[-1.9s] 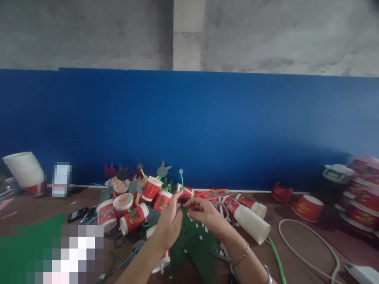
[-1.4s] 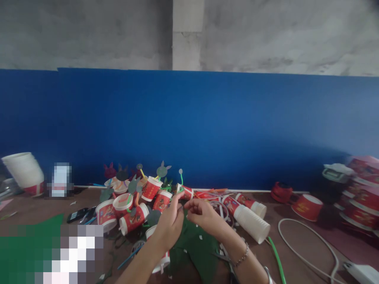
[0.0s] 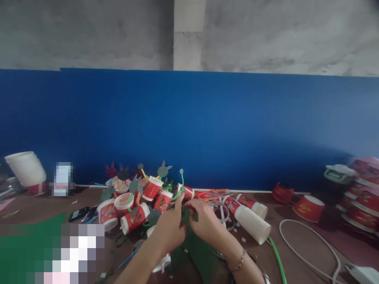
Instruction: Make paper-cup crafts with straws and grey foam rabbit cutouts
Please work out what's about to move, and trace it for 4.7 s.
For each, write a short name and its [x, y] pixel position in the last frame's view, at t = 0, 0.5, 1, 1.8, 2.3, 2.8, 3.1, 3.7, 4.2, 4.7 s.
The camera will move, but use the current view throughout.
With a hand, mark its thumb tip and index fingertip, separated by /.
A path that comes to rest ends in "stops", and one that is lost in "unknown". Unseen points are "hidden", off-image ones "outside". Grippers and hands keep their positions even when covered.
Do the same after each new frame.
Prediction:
red paper cup with straws and grey foam rabbit: [161, 254] [161, 254] [159, 247] [181, 255] [186, 255] [188, 255] stops
left hand: [180, 223]/[183, 194] [177, 224]/[182, 193] [150, 211]/[156, 207] [177, 210]/[176, 199] [179, 210]/[177, 199] [180, 210]/[177, 198] [180, 209]/[177, 198] [180, 209]/[177, 198] [183, 212]/[179, 198] [185, 213]/[181, 198]
right hand: [196, 219]/[185, 211] [191, 217]/[185, 216] [194, 211]/[189, 210] [187, 205]/[188, 204] [186, 206]/[187, 207] [186, 206]/[188, 207] [186, 206]/[188, 207] [185, 211]/[188, 205] [187, 210]/[190, 201] [189, 211]/[191, 201]

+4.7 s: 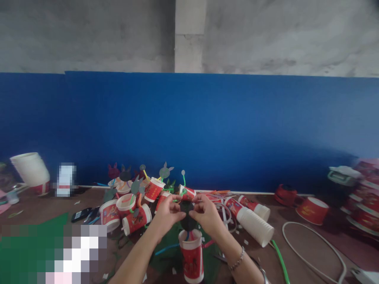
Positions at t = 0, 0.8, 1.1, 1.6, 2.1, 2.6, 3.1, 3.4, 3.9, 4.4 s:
red paper cup with straws and grey foam rabbit: [192, 256] [174, 238] [171, 236] [170, 230] [166, 231] stops
thin white tape roll: [224, 213] hidden hidden hidden hidden hidden hidden [207, 204] [198, 204] [196, 207]
left hand: [187, 214]/[182, 199] [169, 202]/[165, 193] [166, 201]/[164, 193] [160, 199]/[162, 189] [193, 245]/[199, 240] [191, 238]/[201, 228] [200, 227]/[204, 233] [196, 215]/[199, 213] [194, 218]/[197, 208] [192, 218]/[194, 206]
right hand: [191, 212]/[193, 203] [203, 208]/[198, 200] [201, 211]/[194, 198] [200, 211]/[195, 201] [204, 206]/[206, 217] [209, 203]/[213, 216] [221, 220]/[216, 217] [211, 213]/[209, 216] [202, 214]/[197, 218] [202, 216]/[199, 222]

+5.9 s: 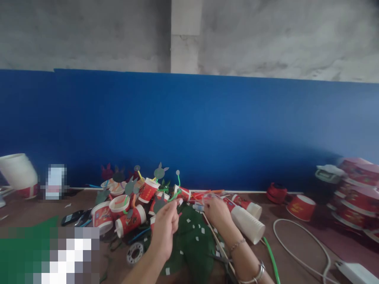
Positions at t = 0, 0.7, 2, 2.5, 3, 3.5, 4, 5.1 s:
thin white tape roll: [210, 200] [219, 213] stops
left hand: [176, 201]/[180, 206] [178, 200]/[185, 204] [169, 194]/[186, 203] [167, 195]/[185, 201] [180, 198]/[185, 203] [181, 203]/[181, 207] stops
right hand: [208, 205]/[206, 212] [185, 203]/[188, 209] [183, 220]/[178, 211] [188, 201]/[190, 207] [185, 202]/[188, 209] [183, 209]/[179, 209] [188, 204]/[184, 206] [188, 204]/[183, 206]

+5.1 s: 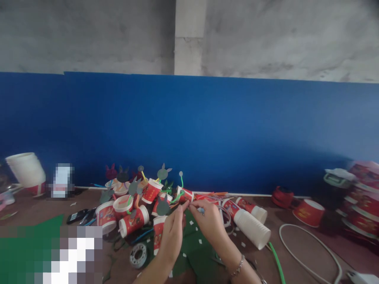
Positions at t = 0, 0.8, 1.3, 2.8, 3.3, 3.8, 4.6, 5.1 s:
left hand: [182, 205]/[190, 203] [169, 195]/[179, 195] [176, 198]/[185, 200] [177, 200]/[186, 200] [181, 203]/[190, 202] [174, 197]/[182, 194] [187, 215]/[195, 216] [198, 218]/[192, 233]
right hand: [192, 205]/[187, 208] [193, 208]/[194, 212] [189, 204]/[188, 207] [188, 206]/[185, 208] [191, 203]/[189, 209] [193, 207]/[197, 212] [190, 217]/[188, 221] [208, 196]/[202, 192]

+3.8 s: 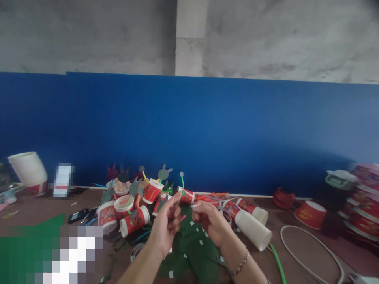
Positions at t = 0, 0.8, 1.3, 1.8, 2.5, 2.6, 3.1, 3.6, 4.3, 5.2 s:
thin white tape roll: [224, 216] [224, 216] [224, 216] hidden hidden hidden [199, 213] [195, 219] [193, 221] [220, 209]
left hand: [175, 197]/[182, 195] [188, 216]/[195, 216] [198, 218]/[193, 234] [200, 260]/[207, 262] [195, 245]/[186, 266] [194, 246]/[192, 263] [191, 242]/[191, 252] [185, 243]/[188, 222] [184, 236]/[186, 240] unknown
right hand: [194, 208]/[197, 212] [191, 217]/[189, 222] [209, 196]/[203, 193] [226, 219]/[216, 216] [218, 220]/[216, 221] [217, 215]/[214, 215] [199, 223]/[196, 222] [194, 235]/[190, 236] [194, 238]/[189, 242] [216, 213]/[213, 217]

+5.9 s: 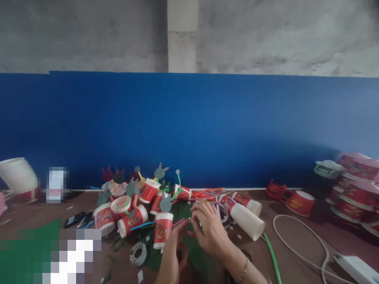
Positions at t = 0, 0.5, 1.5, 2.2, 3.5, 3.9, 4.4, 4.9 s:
left hand: [177, 229]/[188, 223] [175, 227]/[170, 213] [186, 231]/[186, 232] [185, 230]/[185, 233] [187, 231]/[189, 235] [190, 233]/[188, 244] [188, 232]/[188, 242] [188, 231]/[187, 239]
right hand: [195, 220]/[192, 223] [191, 234]/[191, 235] [191, 230]/[193, 210] [189, 226]/[190, 230] [186, 228]/[187, 223] [189, 230]/[193, 240] [187, 231]/[195, 239] [188, 226]/[194, 235]

